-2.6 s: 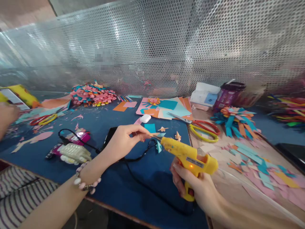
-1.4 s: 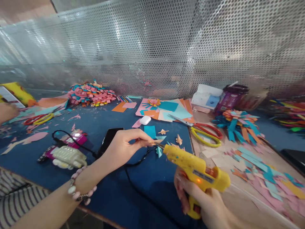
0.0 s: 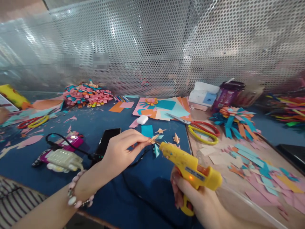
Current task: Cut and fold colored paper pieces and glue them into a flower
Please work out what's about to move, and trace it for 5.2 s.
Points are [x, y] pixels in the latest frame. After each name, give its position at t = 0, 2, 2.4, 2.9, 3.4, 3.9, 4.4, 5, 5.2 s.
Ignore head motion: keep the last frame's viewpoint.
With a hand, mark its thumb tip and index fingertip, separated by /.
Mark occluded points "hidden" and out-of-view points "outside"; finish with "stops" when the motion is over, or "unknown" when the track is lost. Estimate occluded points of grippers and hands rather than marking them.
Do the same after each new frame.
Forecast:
yellow hot glue gun: [190, 169] [109, 116] stops
folded orange paper petal: [154, 139] [127, 115] [135, 121] [138, 122] [131, 120] [135, 127] [141, 128] [143, 130] [143, 130]
folded light teal paper petal: [156, 151] [156, 151] [156, 151] [152, 148] [144, 140] [144, 136] [149, 128] stops
left hand: [148, 141]/[150, 142] [123, 120]/[126, 121] [131, 124]/[133, 126] [137, 126]/[138, 128] [130, 120]/[131, 123] [136, 126]/[136, 133] [140, 129]/[141, 132] [142, 131]/[142, 134] [141, 132]/[142, 134]

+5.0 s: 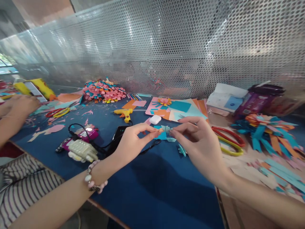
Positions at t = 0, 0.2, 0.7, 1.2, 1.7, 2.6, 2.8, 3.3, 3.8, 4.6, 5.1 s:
yellow hot glue gun: [125, 113] [125, 113] [125, 113] [125, 113] [125, 113] [125, 113] [125, 113] [125, 113] [125, 113] [123, 113] [123, 90]
folded orange paper petal: [161, 130] [161, 131] [161, 133] [160, 134] [160, 138] [160, 140] [159, 137] [157, 134] [161, 140] [154, 130] [147, 124]
folded light teal paper petal: [167, 130] [166, 131] [166, 131] [166, 132] [167, 137] [166, 138] [165, 137] [164, 135] [164, 139] [159, 131] [151, 123]
left hand: [160, 132]/[159, 135] [159, 133]/[159, 135] [161, 134]/[161, 137] [160, 136]/[159, 139] [158, 140]/[161, 141] [163, 143]/[162, 145] [163, 141]/[161, 146] [161, 138]/[158, 142] [162, 141]/[162, 142] [155, 133]/[154, 131] [149, 126]/[148, 123]
right hand: [173, 130]/[181, 123] [173, 131]/[180, 124] [173, 133]/[180, 127] [172, 135]/[178, 128] [168, 142]/[167, 137] [170, 140]/[167, 144] [169, 138]/[166, 144] [167, 139]/[166, 142] [167, 142]/[164, 145] [126, 114]/[133, 116] [124, 99]/[129, 102]

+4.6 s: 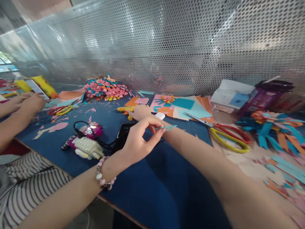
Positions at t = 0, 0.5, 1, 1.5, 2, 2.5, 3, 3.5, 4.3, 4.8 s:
yellow hot glue gun: [128, 111] [130, 87] [151, 93] [213, 111] [204, 125] [207, 136] [209, 138] [209, 139] [209, 142] [204, 146]
folded orange paper petal: [162, 127] [155, 121] [137, 109] [149, 113] [153, 118] [158, 121] [159, 122] [160, 124] [161, 124] [159, 121]
folded light teal paper petal: [168, 128] [162, 120] [143, 105] [153, 112] [158, 115] [162, 119] [164, 121] [167, 123] [167, 122] [164, 118]
left hand: [162, 130]/[161, 128] [157, 123]/[155, 120] [139, 110]/[137, 109] [153, 115]/[150, 113] [158, 119]/[155, 118] [160, 123]/[159, 121] [160, 123]/[161, 122] [159, 124]/[162, 123] [159, 125]/[161, 124] [158, 124]/[159, 123]
right hand: [129, 111]/[136, 114] [128, 96]/[133, 99] unknown

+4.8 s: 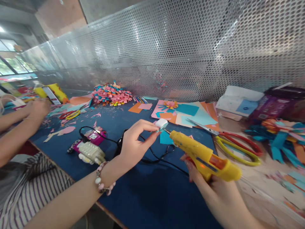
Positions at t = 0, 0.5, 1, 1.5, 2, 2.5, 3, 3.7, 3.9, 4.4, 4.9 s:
yellow hot glue gun: [203, 158] [199, 159] [204, 148] [149, 101] [134, 116] stops
folded orange paper petal: [158, 130] [158, 130] [159, 129] [157, 130] [151, 122] [156, 127] [159, 131] [161, 140] [159, 138] [156, 135] [155, 133]
folded light teal paper petal: [163, 127] [164, 128] [165, 128] [158, 129] [156, 119] [160, 125] [164, 130] [167, 134] [165, 131] [161, 126] [159, 124]
folded orange paper petal: [179, 139] [179, 139] [179, 139] [179, 139] [179, 139] [180, 139] [180, 139] [167, 141] [165, 144] [165, 140] [163, 141]
left hand: [157, 133]/[158, 132] [157, 132]/[158, 131] [159, 132]/[158, 131] [158, 132]/[157, 131] [153, 125]/[149, 123] [158, 129]/[156, 128] [162, 133]/[160, 132] [164, 137]/[162, 136] [162, 134]/[160, 133] [159, 131]/[160, 130] [158, 128]/[157, 128]
right hand: [187, 163]/[191, 174] [186, 163]/[183, 160] [188, 154]/[188, 161] [145, 102]/[146, 110] unknown

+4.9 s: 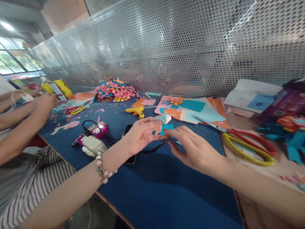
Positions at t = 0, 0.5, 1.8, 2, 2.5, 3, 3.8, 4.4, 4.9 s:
folded orange paper petal: [158, 127] [159, 129] [164, 131] [166, 131] [163, 130] [163, 129] [165, 130] stops
folded light teal paper petal: [163, 118] [164, 120] [169, 128] [170, 129] [167, 128] [167, 128] [169, 129] stops
folded orange paper petal: [166, 135] [170, 138] [180, 131] [179, 132] [174, 131] [175, 131] [176, 133] [174, 131] [177, 133]
left hand: [161, 123]/[161, 122] [163, 125]/[160, 126] [171, 133]/[168, 130] [171, 133]/[168, 131] [169, 131]/[167, 129] [168, 130]/[166, 127] [170, 133]/[169, 130] [169, 131]/[169, 130] [170, 134]/[170, 133]
right hand: [174, 142]/[163, 133] [172, 141]/[165, 125] [181, 128]/[180, 114] [179, 130]/[179, 115] [174, 129]/[181, 110] [173, 130]/[170, 133] [174, 132]/[172, 137] [173, 132]/[169, 133] [173, 135]/[171, 138]

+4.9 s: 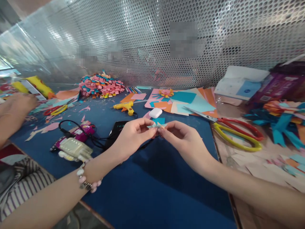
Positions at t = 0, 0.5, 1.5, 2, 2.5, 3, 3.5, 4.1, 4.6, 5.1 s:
yellow hot glue gun: [125, 107] [125, 107] [125, 107] [126, 103] [151, 107] [198, 115] [197, 132] [198, 139] stops
folded orange paper petal: [152, 127] [156, 128] [154, 130] [126, 115] [132, 117] [140, 123] [142, 126] [144, 128] [145, 124] [147, 122]
folded light teal paper petal: [156, 125] [159, 128] [157, 129] [124, 100] [125, 100] [140, 109] [144, 112] [146, 115] [148, 119] hidden
folded orange paper petal: [160, 127] [164, 128] [163, 130] [129, 101] [133, 101] [146, 112] [149, 115] [152, 118] [154, 122] [154, 121]
left hand: [158, 129]/[158, 128] [160, 131]/[160, 130] [160, 131]/[157, 131] [126, 101]/[126, 103] [130, 102]/[128, 101] [143, 112]/[140, 110] [147, 116]/[144, 112] [149, 117]/[144, 111] [150, 121]/[144, 113] [149, 121]/[145, 115]
right hand: [160, 129]/[159, 133] [164, 127]/[163, 133] [161, 132]/[158, 137] [133, 106]/[140, 108] unknown

